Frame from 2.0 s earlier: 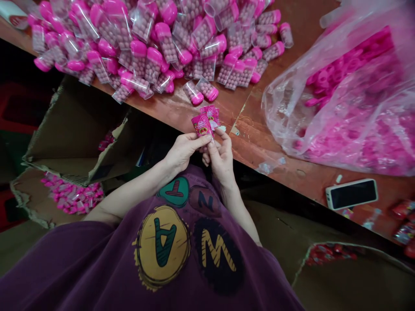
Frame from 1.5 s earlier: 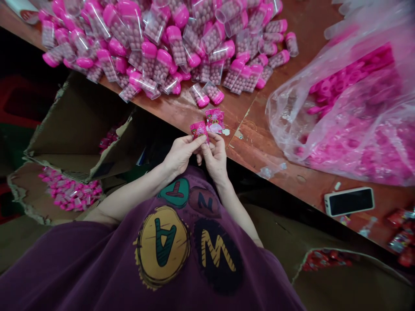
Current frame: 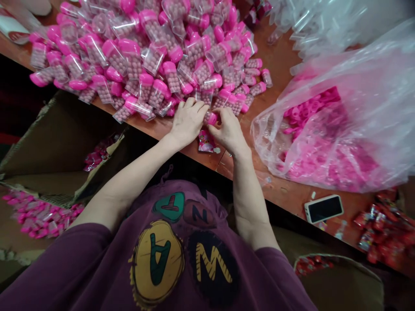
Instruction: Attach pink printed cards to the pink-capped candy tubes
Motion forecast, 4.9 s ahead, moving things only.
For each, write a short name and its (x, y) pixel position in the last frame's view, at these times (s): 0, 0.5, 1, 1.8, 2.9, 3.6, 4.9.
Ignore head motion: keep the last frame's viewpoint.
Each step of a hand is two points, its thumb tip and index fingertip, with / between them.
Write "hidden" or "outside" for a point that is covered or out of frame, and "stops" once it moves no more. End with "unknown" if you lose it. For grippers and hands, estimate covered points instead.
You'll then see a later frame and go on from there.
pink-capped candy tube: (213, 119) hidden hidden (233, 170) (224, 198) (214, 201) (213, 175)
left hand: (202, 118)/(210, 109) (234, 161)/(235, 160) (234, 171)/(233, 172) (240, 167)/(229, 161) (227, 204)/(215, 199) (215, 207)/(207, 205) (218, 172)/(212, 179)
right hand: (209, 124)/(209, 113) (230, 166)/(228, 160) (229, 170)/(226, 164) (262, 169)/(240, 155) (227, 169)/(212, 179) (219, 176)/(207, 187) (206, 180)/(208, 167)

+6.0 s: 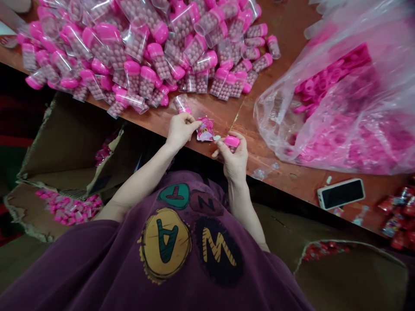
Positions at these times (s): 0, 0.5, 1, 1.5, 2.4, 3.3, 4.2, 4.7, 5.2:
pink-capped candy tube: (230, 143) (231, 129) (231, 132) (232, 139) (218, 144) (211, 146) (207, 141) (205, 146) (207, 145)
pink printed card: (205, 129) (210, 122) (207, 128) (204, 127) (206, 126) (202, 127) (198, 124) (194, 125) (199, 125)
left hand: (201, 121)/(196, 125) (215, 121)/(208, 127) (218, 125)/(212, 134) (210, 115)/(202, 128) (212, 116)/(203, 133) (220, 123)/(210, 145) (215, 129)/(207, 143) (204, 132)/(204, 148) (212, 133)/(209, 146)
right hand: (218, 140)/(229, 135) (212, 129)/(222, 120) (216, 127)/(222, 124) (234, 126)/(229, 130) (225, 133)/(214, 139) (210, 143)/(213, 128) (209, 146)/(217, 132) (212, 147)/(215, 136) (214, 146)/(219, 137)

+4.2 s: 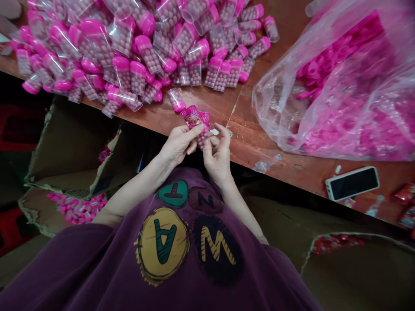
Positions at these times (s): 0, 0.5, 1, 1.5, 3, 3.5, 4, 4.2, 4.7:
pink-capped candy tube: (176, 100) (176, 100) (176, 100) (176, 100) (178, 93) (228, 131) (223, 128) (221, 127) (224, 128)
left hand: (209, 121)/(203, 136) (197, 125)/(200, 142) (206, 126)/(205, 139) (207, 123)/(204, 138) (187, 137)/(191, 135) (201, 136)/(208, 132) (202, 129)/(199, 124) (202, 123)/(196, 134) (208, 123)/(198, 135)
right hand: (205, 140)/(213, 124) (207, 140)/(211, 129) (209, 139)/(215, 130) (205, 140)/(214, 130) (176, 94)/(180, 94) (217, 128)/(218, 128) unknown

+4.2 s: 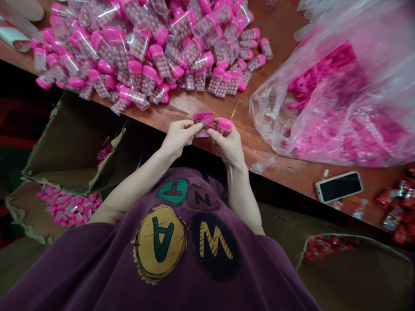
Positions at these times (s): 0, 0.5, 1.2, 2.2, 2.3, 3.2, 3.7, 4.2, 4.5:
pink-capped candy tube: (224, 127) (227, 129) (219, 139) (225, 132) (225, 132) (232, 135) (240, 137) (227, 136) (224, 136)
pink printed card: (203, 123) (205, 123) (201, 123) (204, 127) (204, 128) (213, 126) (214, 130) (204, 122) (208, 122)
left hand: (206, 123)/(200, 133) (211, 124)/(202, 134) (201, 111)/(194, 129) (207, 125)/(201, 138) (207, 126)/(201, 139) (214, 134)/(206, 147) (222, 135)/(209, 143) (204, 115)/(200, 128) (208, 119)/(205, 133)
right hand: (207, 128)/(214, 121) (209, 127)/(214, 122) (222, 128)/(218, 133) (208, 134)/(221, 125) (207, 135)/(220, 124) (216, 137)/(219, 131) (226, 135)/(231, 132) (229, 132)/(228, 133) (224, 133)/(226, 128)

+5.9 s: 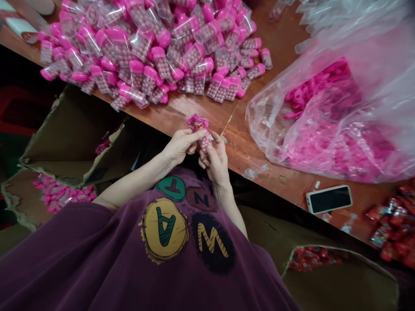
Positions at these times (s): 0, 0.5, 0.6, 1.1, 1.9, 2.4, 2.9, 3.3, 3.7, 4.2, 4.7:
pink-capped candy tube: (204, 138) (203, 140) (202, 138) (149, 129) hidden hidden hidden hidden hidden hidden hidden
pink printed card: (197, 124) (201, 129) (199, 127) (140, 121) hidden hidden hidden hidden hidden hidden hidden
pink printed card: hidden hidden hidden (199, 126) (198, 125) (202, 122) (205, 120) (191, 108) (176, 107) (167, 102) (179, 106)
left hand: (209, 128)/(201, 140) (212, 135)/(207, 145) (210, 131)/(205, 144) (146, 121)/(151, 133) (195, 123)/(193, 137) (202, 129)/(200, 132) (209, 123)/(201, 130) (196, 114)/(188, 125) (183, 112)/(178, 124) (172, 103)/(168, 110) (185, 108)/(182, 118)
right hand: (207, 142)/(210, 133) (204, 144)/(211, 132) (204, 144)/(210, 132) (188, 142)/(190, 132) (200, 139)/(199, 136) (203, 129)/(212, 121) (208, 124)/(213, 117) (203, 110)/(202, 105) (213, 40)/(209, 28) (220, 56)/(213, 39) (196, 125)/(201, 125)

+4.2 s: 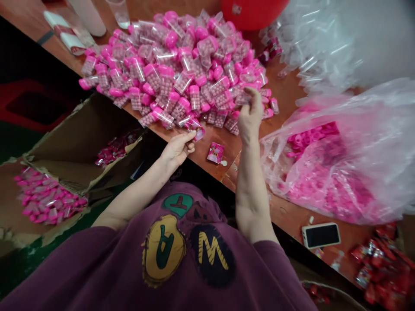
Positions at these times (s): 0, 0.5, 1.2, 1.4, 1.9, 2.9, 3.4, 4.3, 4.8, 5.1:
pink printed card: (196, 132) (209, 139) (216, 144) (216, 144) (218, 147) (210, 156) (211, 158) (212, 161) (210, 157) (212, 154)
pink-capped candy tube: hidden (221, 154) (227, 160) (225, 160) (220, 162) (224, 167) (227, 167) (219, 171) (217, 171) (215, 171)
left hand: (198, 131)/(193, 137) (209, 138)/(206, 147) (216, 144)/(212, 153) (216, 147)/(214, 154) (218, 150)/(214, 157) (215, 148)/(210, 158) (217, 146)/(211, 160) (217, 155)/(213, 161) (217, 155)/(209, 162) (218, 155)/(212, 164)
right hand: (243, 101)/(239, 87) (219, 156)/(221, 155) (226, 161)/(229, 155) (224, 160)/(228, 155) (224, 160)/(220, 155) (224, 166)/(228, 157) (227, 165)/(231, 157) (220, 171)/(220, 160) (219, 171)/(219, 159) (217, 170)/(214, 158)

